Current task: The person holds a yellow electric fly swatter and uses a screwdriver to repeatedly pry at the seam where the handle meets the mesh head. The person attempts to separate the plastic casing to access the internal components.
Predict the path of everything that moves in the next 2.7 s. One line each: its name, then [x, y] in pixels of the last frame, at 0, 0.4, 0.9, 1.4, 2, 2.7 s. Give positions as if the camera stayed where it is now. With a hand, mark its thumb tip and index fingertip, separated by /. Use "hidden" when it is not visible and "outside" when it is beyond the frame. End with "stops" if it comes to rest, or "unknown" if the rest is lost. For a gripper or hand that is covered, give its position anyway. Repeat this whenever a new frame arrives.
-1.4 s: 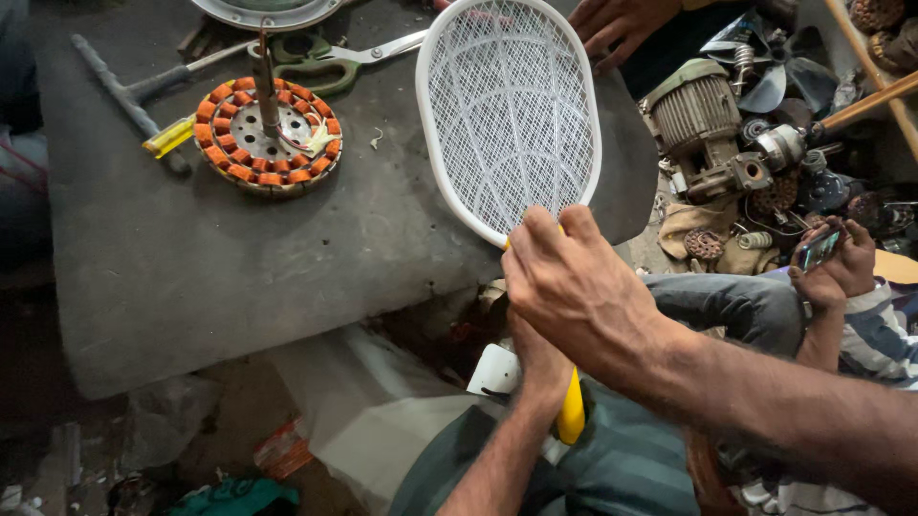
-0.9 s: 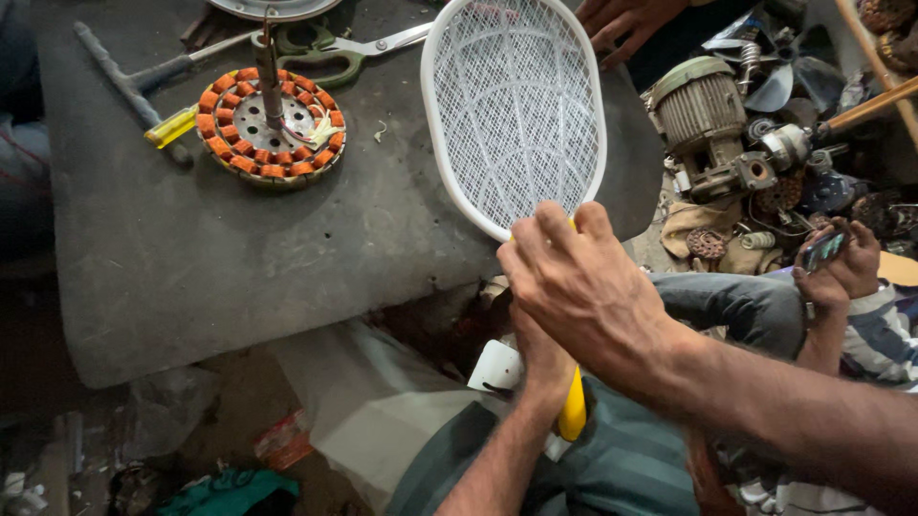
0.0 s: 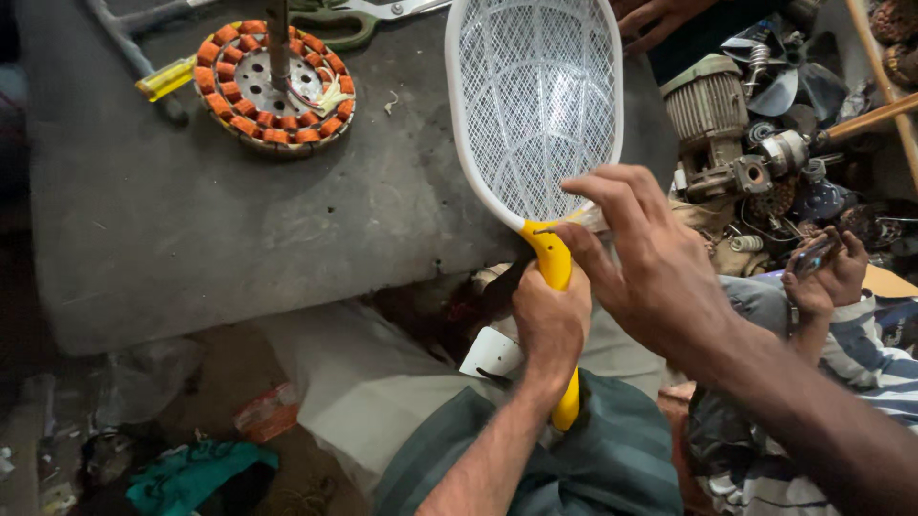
small clear screwdriver with red cap: [581, 221] [583, 240] [580, 233] [590, 226] [554, 228] [577, 228]
right hand: [563, 237]/[570, 188] [577, 256]/[586, 222] [574, 253]/[581, 219] [572, 251]/[567, 215] [580, 259]/[571, 227] [588, 255]/[563, 218]

